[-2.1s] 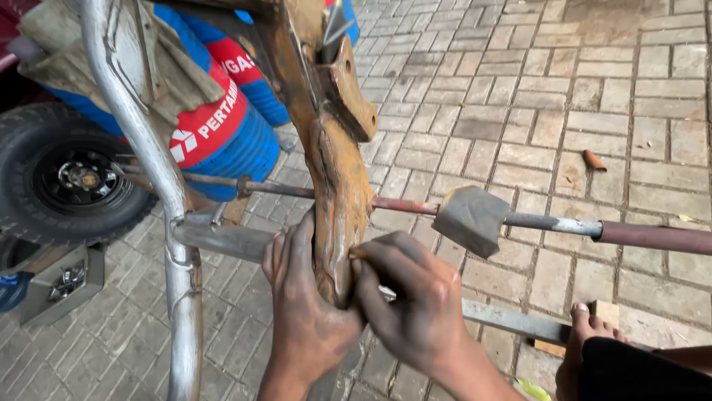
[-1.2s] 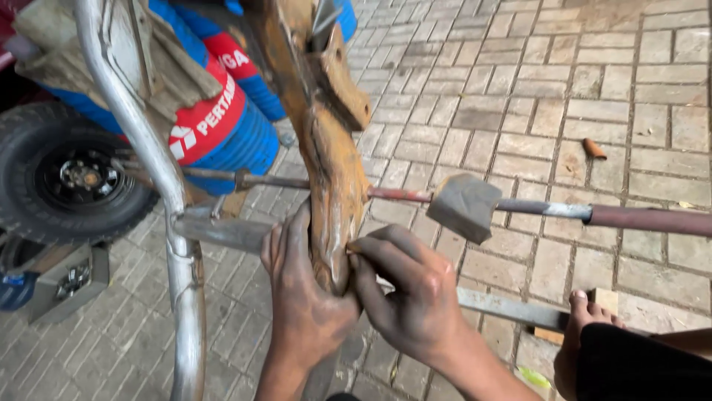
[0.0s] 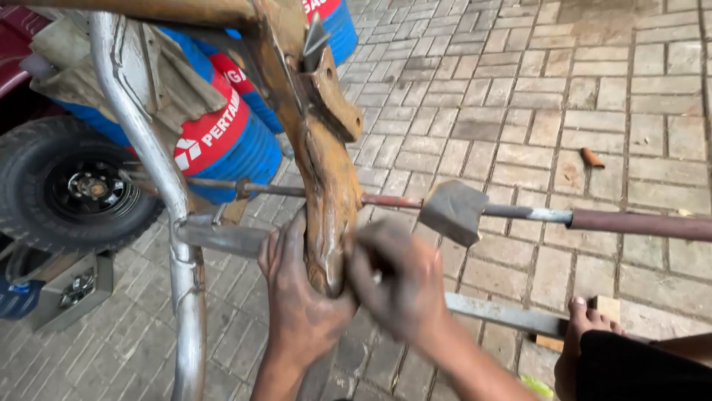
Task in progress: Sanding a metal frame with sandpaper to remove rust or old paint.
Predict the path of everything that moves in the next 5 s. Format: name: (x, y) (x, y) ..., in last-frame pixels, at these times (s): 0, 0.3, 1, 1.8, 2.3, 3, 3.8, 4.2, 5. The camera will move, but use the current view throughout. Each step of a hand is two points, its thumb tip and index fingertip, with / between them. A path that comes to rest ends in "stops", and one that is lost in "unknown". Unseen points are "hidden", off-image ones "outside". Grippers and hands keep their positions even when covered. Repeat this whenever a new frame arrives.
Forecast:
rolled reddish-brown sandpaper: (352, 234) (353, 230) (347, 241) (350, 224) (345, 241) (343, 251) (355, 224) (343, 247) (346, 248)
left hand: (360, 268)/(325, 214) (356, 267)/(324, 212) (350, 261)/(319, 210) (358, 266)/(319, 210) (349, 264)/(316, 213) (345, 267)/(311, 206) (320, 283)/(324, 219) (315, 277)/(319, 221) (315, 276)/(317, 216)
right hand: (354, 251)/(348, 247) (354, 243)/(353, 232) (348, 252)/(344, 243) (353, 237)/(352, 225) (346, 254)/(341, 240) (345, 261)/(341, 256) (355, 234)/(359, 233) (346, 259)/(342, 253) (347, 261)/(342, 259)

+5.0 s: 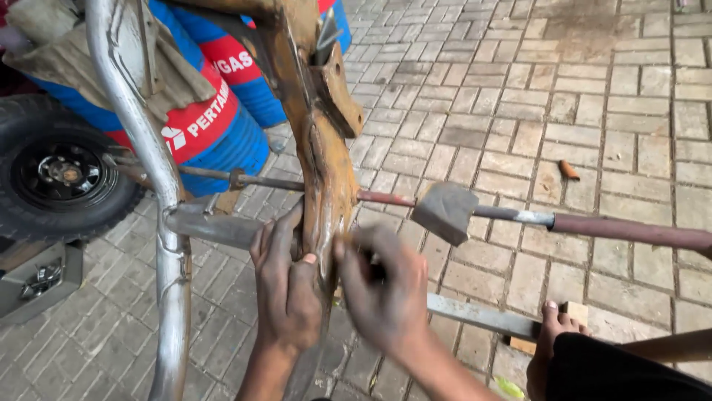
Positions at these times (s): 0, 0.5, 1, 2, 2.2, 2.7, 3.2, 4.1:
rolled reddish-brown sandpaper: (343, 238) (341, 231) (336, 237) (333, 239) (336, 243) (343, 251) (349, 259) (352, 256)
left hand: (310, 265)/(315, 207) (310, 255)/(313, 200) (309, 256)/(310, 200) (308, 257)/(310, 199) (312, 261)/(314, 204) (312, 261)/(313, 205) (311, 251)/(312, 194) (337, 321)/(304, 257)
right hand: (343, 251)/(339, 249) (339, 240)/(339, 240) (338, 248)/(335, 241) (336, 252)/(333, 250) (338, 217)/(337, 213) (341, 218)/(345, 224) (348, 268)/(345, 263) (353, 266)/(350, 252)

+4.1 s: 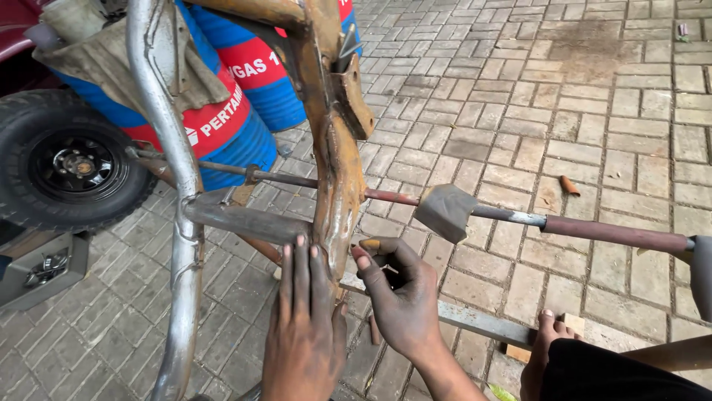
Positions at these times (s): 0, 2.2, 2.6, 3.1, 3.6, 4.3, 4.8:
rolled reddish-brown sandpaper: (360, 253) (350, 255) (347, 263) (321, 196) (327, 207) (331, 189) (341, 200)
left hand: (342, 314)/(316, 251) (307, 330)/(292, 296) (349, 294)/(344, 271) (323, 216)/(318, 222) (331, 222)/(321, 234) (332, 212)/(327, 220) (339, 221)/(332, 229)
right hand: (361, 261)/(358, 248) (350, 267)/(350, 264) (350, 269)/(347, 262) (356, 261)/(355, 247) (353, 254)/(360, 225) (334, 280)/(333, 238) (319, 318)/(335, 257)

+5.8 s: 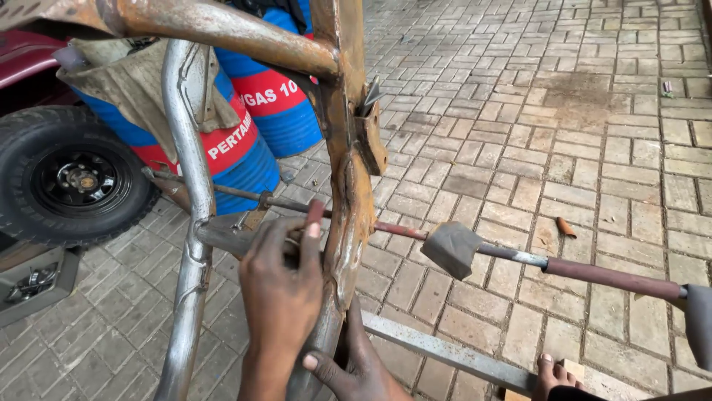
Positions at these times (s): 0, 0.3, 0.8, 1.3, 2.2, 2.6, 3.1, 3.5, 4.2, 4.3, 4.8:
rolled reddish-brown sandpaper: (315, 214) (324, 224) (328, 227) (331, 217) (310, 271) (316, 277) (323, 230) (316, 252) (308, 246) (308, 252) (308, 235)
left hand: (311, 239)/(306, 232) (323, 249)/(318, 246) (332, 248)/(326, 230) (336, 236)/(333, 224) (324, 252)/(317, 247) (331, 262)/(326, 249) (325, 234)/(323, 224) (324, 252)/(327, 256) (333, 249)/(332, 241) (326, 255)/(333, 241) (332, 239)/(331, 231)

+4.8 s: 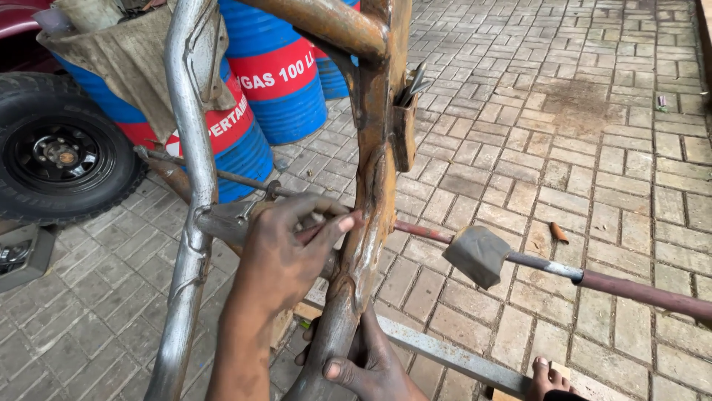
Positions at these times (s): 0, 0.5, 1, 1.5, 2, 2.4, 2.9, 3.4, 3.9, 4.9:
rolled reddish-brown sandpaper: (325, 228) (354, 242) (355, 241) (356, 241) (358, 240) (353, 230) (351, 241) (344, 236) (335, 286) (331, 286)
left hand: (350, 235)/(349, 226) (349, 248)/(347, 240) (351, 236)/(345, 227) (340, 230)/(340, 222) (352, 238)/(344, 240) (350, 233)/(337, 248) (354, 239)/(342, 253) (340, 226)/(330, 235) (356, 248)/(341, 262) (352, 247)/(333, 263)

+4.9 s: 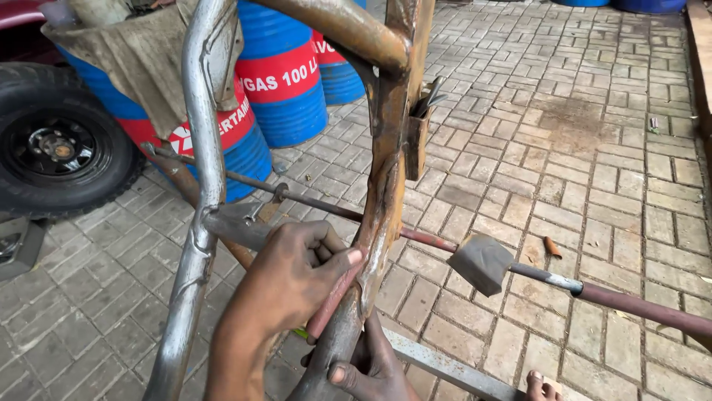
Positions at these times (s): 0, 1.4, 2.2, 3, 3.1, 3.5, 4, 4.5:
rolled reddish-brown sandpaper: (336, 294) (354, 262) (345, 295) (357, 257) (353, 277) (358, 256) (354, 270) (361, 277)
left hand: (358, 256)/(338, 271) (358, 232)/(350, 249) (359, 253)/(349, 267) (368, 228)/(355, 244) (369, 238)/(361, 250) (367, 225)/(356, 240) (363, 231)/(354, 241) (366, 236)/(359, 249)

